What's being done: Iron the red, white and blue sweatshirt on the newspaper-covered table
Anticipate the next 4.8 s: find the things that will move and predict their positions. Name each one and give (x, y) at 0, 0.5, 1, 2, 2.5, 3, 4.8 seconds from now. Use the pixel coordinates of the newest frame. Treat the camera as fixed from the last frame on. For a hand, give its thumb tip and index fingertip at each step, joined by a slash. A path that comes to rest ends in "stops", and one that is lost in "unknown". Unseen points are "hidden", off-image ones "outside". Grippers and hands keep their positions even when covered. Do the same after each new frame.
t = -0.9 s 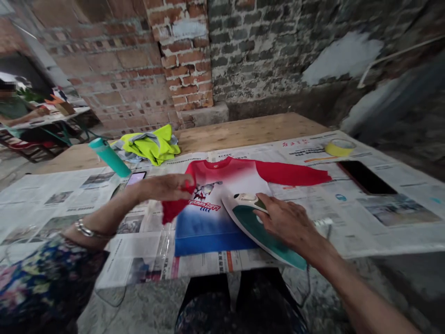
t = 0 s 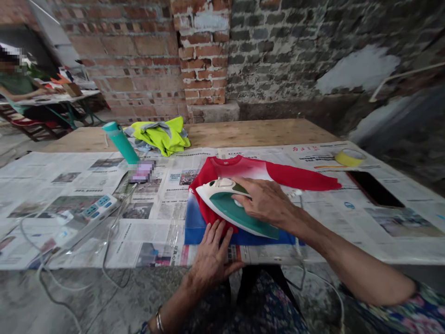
teal and white iron: (236, 207) (220, 197) (214, 190) (217, 195) (217, 202) (223, 243) (286, 226)
left hand: (240, 264)/(233, 228) (236, 264)/(235, 229) (240, 270)/(235, 231) (169, 205)/(169, 204) (215, 171)/(211, 179) (216, 183)/(211, 182) (247, 238)/(239, 218)
right hand: (235, 196)/(228, 186) (213, 183)/(212, 177) (209, 176)/(208, 170) (211, 185)/(207, 176) (209, 194)/(207, 187) (221, 245)/(212, 231) (284, 206)/(282, 200)

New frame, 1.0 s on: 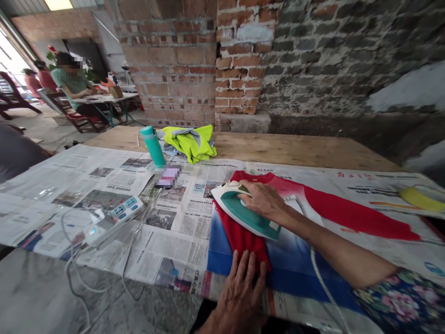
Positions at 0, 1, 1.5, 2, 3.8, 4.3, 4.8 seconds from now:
teal and white iron: (245, 210) (249, 217) (249, 225) (259, 283) (340, 278) (326, 238) (307, 221)
left hand: (266, 312)/(266, 264) (203, 224)/(201, 222) (246, 187)/(240, 195) (244, 199)/(237, 197) (279, 275)/(270, 247) (287, 284)/(275, 251) (290, 288)/(275, 252)
right hand: (241, 193)/(239, 185) (245, 205)/(239, 193) (241, 215)/(238, 205) (258, 286)/(245, 263) (339, 251)/(332, 240) (322, 214)/(324, 213) (310, 201)/(312, 193)

